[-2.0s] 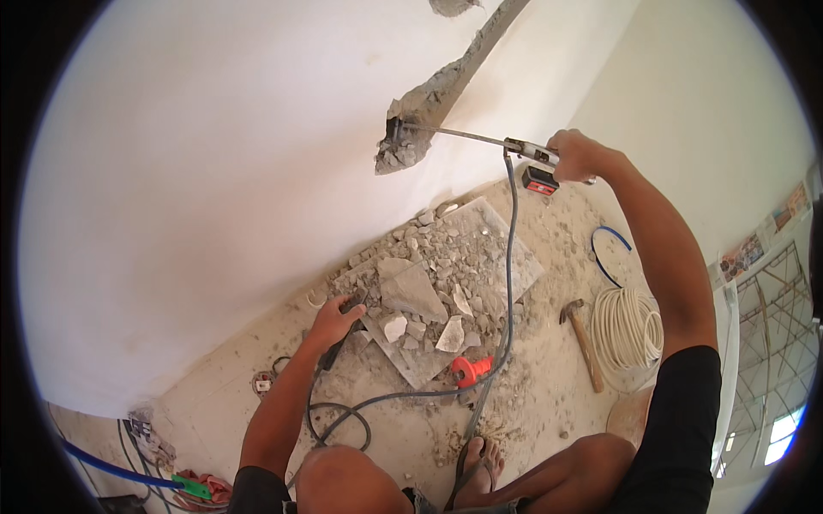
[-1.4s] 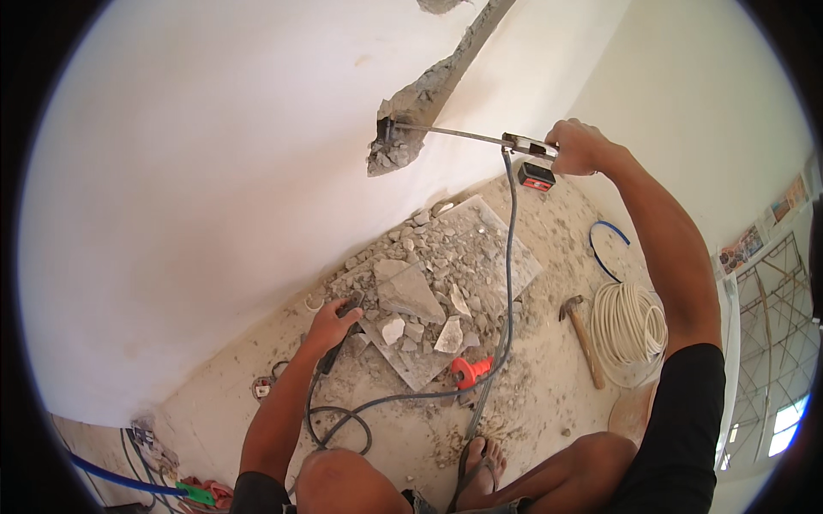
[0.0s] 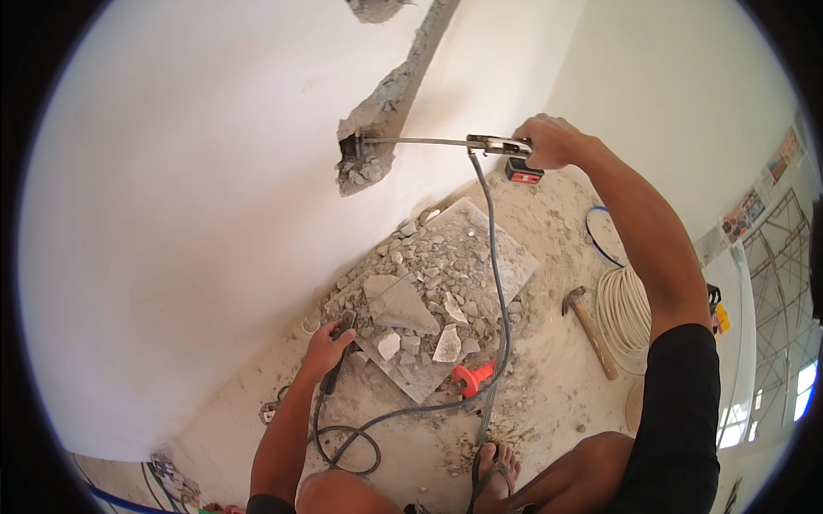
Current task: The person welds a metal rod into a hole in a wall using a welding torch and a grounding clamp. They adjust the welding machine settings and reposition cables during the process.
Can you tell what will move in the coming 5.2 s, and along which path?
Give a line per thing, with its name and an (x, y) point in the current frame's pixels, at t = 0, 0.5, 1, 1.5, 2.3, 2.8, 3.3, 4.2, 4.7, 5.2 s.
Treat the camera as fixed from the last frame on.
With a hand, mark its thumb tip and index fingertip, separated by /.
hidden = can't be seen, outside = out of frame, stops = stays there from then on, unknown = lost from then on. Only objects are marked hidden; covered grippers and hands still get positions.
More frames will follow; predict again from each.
black electrode holder: (337, 351) (333, 351) (335, 350) (336, 350) (312, 380) (480, 369) (486, 351) (476, 372) (482, 368) (505, 342)
thin grey welding electrode: (392, 285) (388, 287) (387, 288) (388, 288) (367, 301) (494, 154) (499, 167) (398, 182) (381, 246) (417, 175)
left hand: (355, 330)/(342, 323) (354, 331)/(342, 324) (356, 330)/(343, 322) (356, 331)/(343, 323) (321, 364)/(311, 350) (461, 307)/(461, 321) (482, 329)/(461, 305) (443, 245)/(424, 228) (459, 277)/(457, 263) (426, 280)/(395, 257)
right hand: (540, 158)/(526, 150) (532, 158)/(519, 147) (532, 162)/(523, 150) (523, 164)/(516, 150) (494, 368)/(485, 337) (497, 350)/(444, 333) (484, 331)/(485, 309) (462, 404)/(446, 353) (465, 395)/(452, 345) (497, 338)/(493, 302)

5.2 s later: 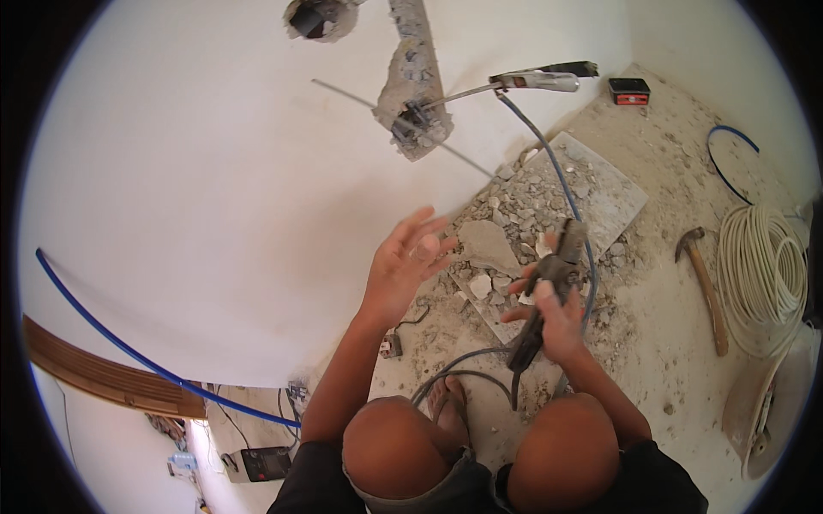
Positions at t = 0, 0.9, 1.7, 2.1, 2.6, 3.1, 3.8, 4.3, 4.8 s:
black electrode holder: (550, 290) (517, 251) (485, 236) (484, 250) (474, 233) (479, 243) (473, 234) (476, 242) (481, 236)
thin grey welding electrode: (431, 139) (464, 154) (455, 148) (447, 151) (444, 152) (442, 152) (440, 150) (439, 151) (447, 150)
left hand: (432, 231)/(431, 211) (369, 322)/(362, 316) (401, 366)/(378, 346) (404, 364)/(381, 345) (407, 360)/(383, 342) (410, 360)/(388, 342) (410, 364)/(388, 345) (409, 359)/(386, 342) (422, 337)/(403, 314)
right hand: (532, 285)/(547, 246) (502, 252)/(527, 226) (468, 240)/(499, 219) (470, 255)/(501, 225) (463, 244)/(494, 215) (461, 248)/(494, 218) (458, 241)/(486, 214) (459, 249)/(490, 220) (463, 244)/(496, 218)

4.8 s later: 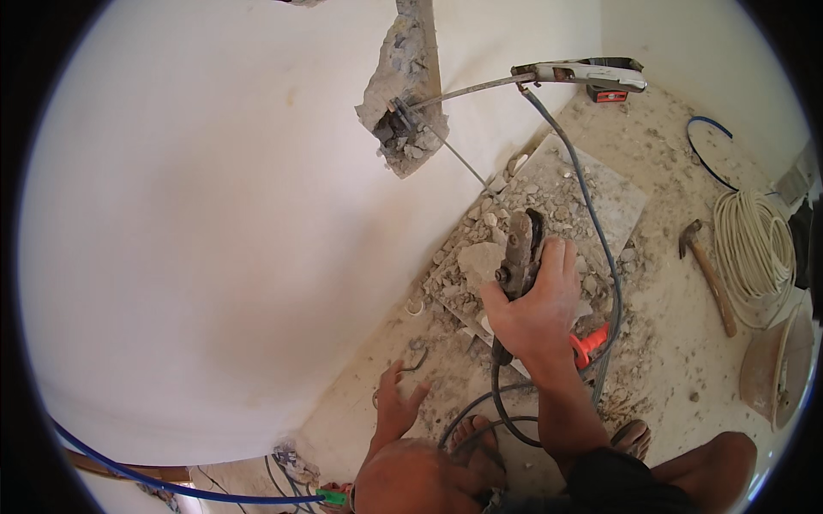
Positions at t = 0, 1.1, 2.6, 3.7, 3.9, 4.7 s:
black electrode holder: (517, 270) (580, 319) (580, 309) (577, 308) (575, 310) (569, 313)
thin grey welding electrode: (463, 161) (459, 189) (466, 277) (469, 292) (469, 291) (447, 292)
left hand: (431, 387)/(399, 362) (456, 165)/(487, 150) (485, 282)/(482, 257) (503, 291)/(490, 265) (502, 289)/(488, 263) (490, 292)/(488, 265)
right hand: (495, 282)/(534, 245) (549, 335)/(576, 282) (560, 316)/(567, 269) (556, 317)/(555, 270) (554, 319)/(552, 272) (558, 316)/(557, 266)

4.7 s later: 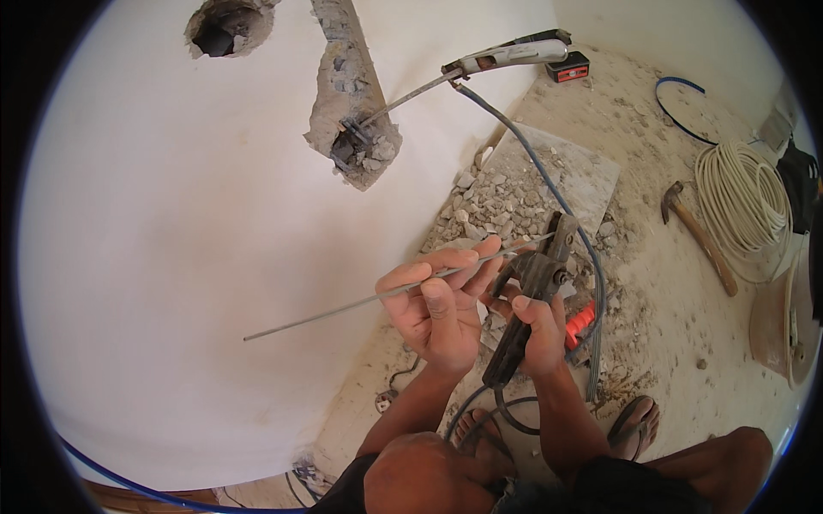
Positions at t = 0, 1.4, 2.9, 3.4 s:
black electrode holder: (532, 296) (445, 201) (675, 273) (671, 232)
thin grey welding electrode: (399, 290) (400, 152) (699, 211) hidden
left hand: (429, 284)/(421, 259) (424, 369)/(410, 342) (455, 415)/(446, 405) (464, 459)/(459, 457)
right hand: (520, 301)/(518, 251) (423, 212)/(477, 165) (676, 242)/(667, 244) (667, 236)/(668, 235)

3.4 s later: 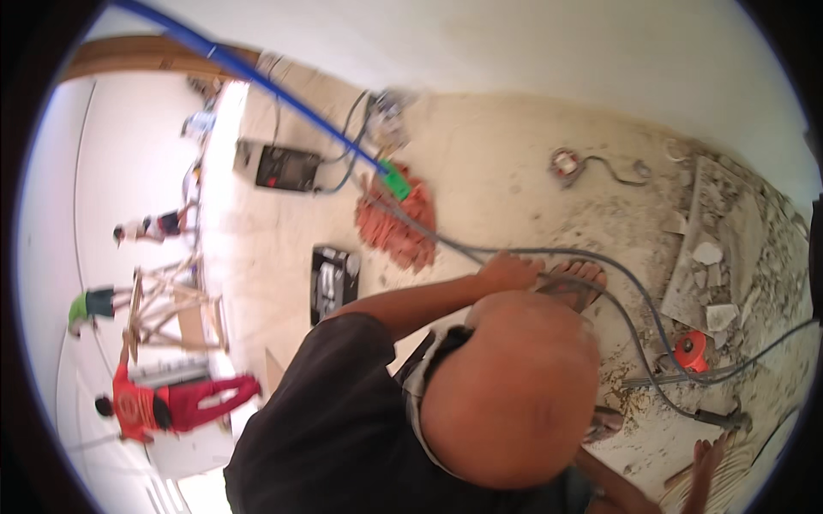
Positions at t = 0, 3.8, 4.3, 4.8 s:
left hand: (541, 280)/(537, 270) (288, 175)/(264, 168) (391, 110)/(375, 107) (404, 109)/(403, 115)

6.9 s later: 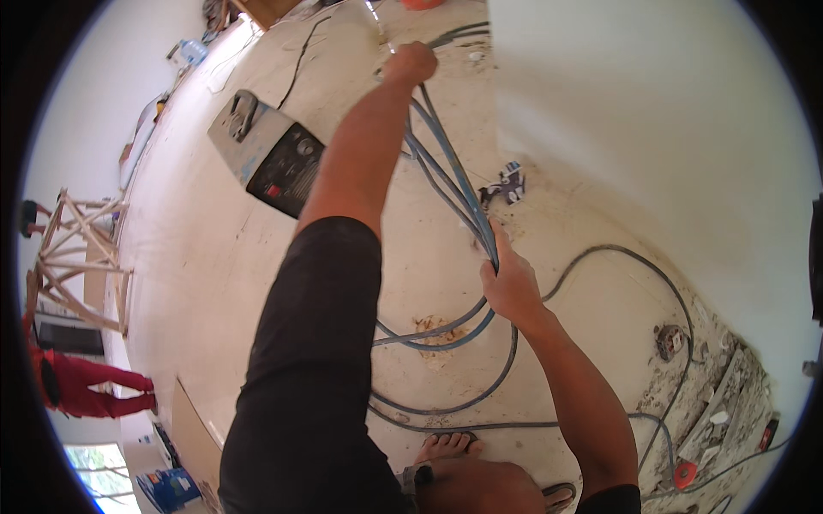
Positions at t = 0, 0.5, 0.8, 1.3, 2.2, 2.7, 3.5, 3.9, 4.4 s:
grey-blue electrode holder cable: (463, 206) (449, 211) (531, 242) (374, 381) (260, 317) (549, 320) (484, 356) stops
grey-blue ground cable with plug: (489, 244) (483, 272) (551, 310) (640, 373) (581, 406) (704, 321) (576, 430) (502, 457) hidden
left hand: (424, 60)/(418, 61) (432, 82)/(415, 82) (407, 183)/(393, 154) (385, 342)/(375, 326) (221, 397)/(218, 395) (466, 362)/(468, 355) outside/(368, 476) outside/(306, 445) (177, 478)/(178, 473)
right hand: (482, 267)/(493, 223) (483, 290)/(492, 247) (538, 309)/(540, 271) (645, 348)/(651, 313) (587, 409)/(599, 400) (715, 361)/(710, 367) (574, 432)/(582, 409) (413, 313)/(456, 268) (423, 75)/(446, 88)

